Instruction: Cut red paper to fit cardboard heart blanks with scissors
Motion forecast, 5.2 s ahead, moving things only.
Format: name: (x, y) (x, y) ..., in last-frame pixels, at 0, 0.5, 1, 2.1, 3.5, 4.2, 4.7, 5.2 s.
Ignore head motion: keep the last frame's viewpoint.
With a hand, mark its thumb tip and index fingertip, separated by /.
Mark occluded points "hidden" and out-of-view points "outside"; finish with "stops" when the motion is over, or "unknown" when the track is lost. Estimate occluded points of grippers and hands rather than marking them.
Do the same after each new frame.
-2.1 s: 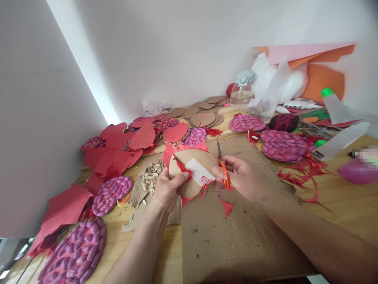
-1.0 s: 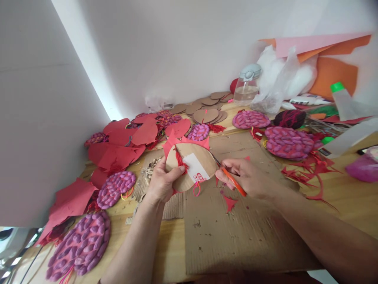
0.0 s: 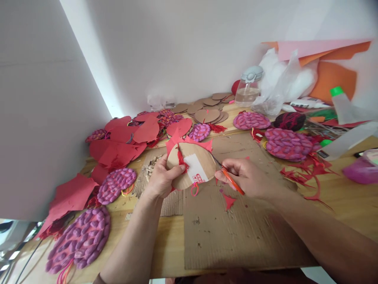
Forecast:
left hand: (188, 167)/(181, 152) (191, 174)/(187, 158) (195, 179)/(191, 162) (200, 187)/(199, 167) (207, 197)/(206, 179) (208, 198)/(210, 176) stops
right hand: (214, 178)/(230, 180) (221, 187)/(243, 189) (228, 195)/(254, 196) (233, 201)/(263, 200) (238, 207)/(267, 201) (237, 207)/(266, 203) stops

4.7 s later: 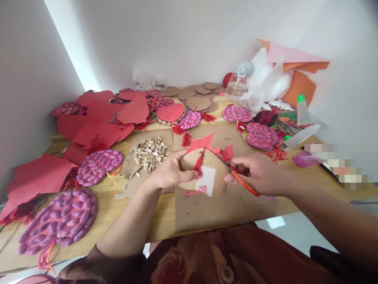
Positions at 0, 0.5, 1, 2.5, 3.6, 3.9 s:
right hand: (225, 182)/(246, 178) (226, 183)/(246, 179) (224, 179)/(246, 176) (225, 182)/(246, 177) (227, 183)/(243, 178) (232, 170)/(245, 168)

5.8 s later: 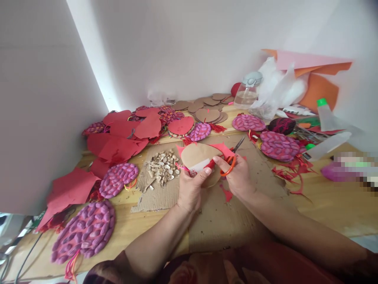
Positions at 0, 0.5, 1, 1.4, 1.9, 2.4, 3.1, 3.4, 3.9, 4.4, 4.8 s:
left hand: (211, 168)/(202, 154) (204, 163)/(190, 149) (193, 156)/(182, 145) (193, 156)/(183, 146) (196, 159)/(185, 149) (200, 162)/(187, 149) (202, 162)/(190, 151) stops
right hand: (214, 158)/(219, 157) (217, 159)/(221, 161) (218, 169)/(216, 182) (217, 172)/(218, 181) (222, 166)/(220, 180) (217, 172)/(230, 178) (217, 172)/(230, 178) (216, 172)/(229, 179) (218, 174)/(229, 181) stops

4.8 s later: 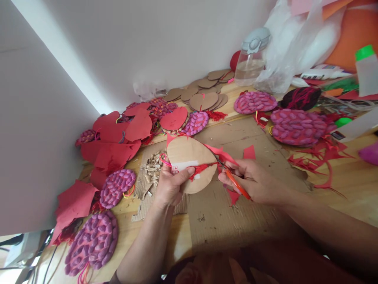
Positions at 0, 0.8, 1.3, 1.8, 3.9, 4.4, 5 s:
left hand: (196, 168)/(182, 148) (198, 174)/(186, 150) (199, 177)/(187, 152) (200, 178)/(188, 152) (208, 178)/(198, 156) (206, 178)/(200, 156) (185, 156)/(190, 160)
right hand: (217, 181)/(231, 183) (216, 185)/(234, 184) (218, 186)/(231, 184) (218, 186)/(231, 186) (216, 179)/(217, 169) (215, 179)/(215, 167) unknown

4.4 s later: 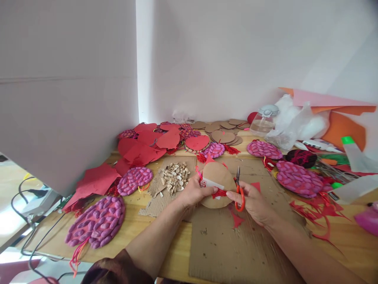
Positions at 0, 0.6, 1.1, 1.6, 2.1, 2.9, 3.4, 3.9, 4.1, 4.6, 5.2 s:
left hand: (220, 190)/(216, 174) (206, 169)/(206, 175) (220, 186)/(217, 177) (218, 181)/(214, 172) (225, 188)/(209, 171) (216, 181)/(207, 169) (215, 181)/(208, 169) (211, 179)/(205, 170) (213, 181)/(207, 173) stops

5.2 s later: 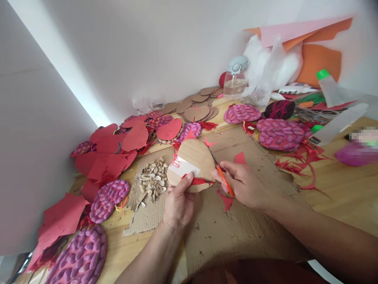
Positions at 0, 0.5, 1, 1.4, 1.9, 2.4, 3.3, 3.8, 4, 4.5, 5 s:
left hand: (193, 173)/(184, 163) (192, 173)/(183, 162) (193, 174)/(183, 161) (191, 174)/(181, 159) (186, 175)/(178, 156) (186, 177)/(180, 157) (185, 179)/(179, 158) (186, 181)/(182, 159) (185, 179)/(182, 160) (186, 181)/(181, 159) (183, 175)/(173, 159)
right hand: (210, 173)/(224, 183) (210, 173)/(222, 182) (212, 171)/(226, 181) (211, 174)/(228, 180) (210, 178)/(229, 183) (211, 179)/(229, 185) (214, 178)/(229, 187) (215, 176)/(234, 187) (216, 176)/(233, 187) (214, 177)/(234, 186) (213, 180)/(235, 184)

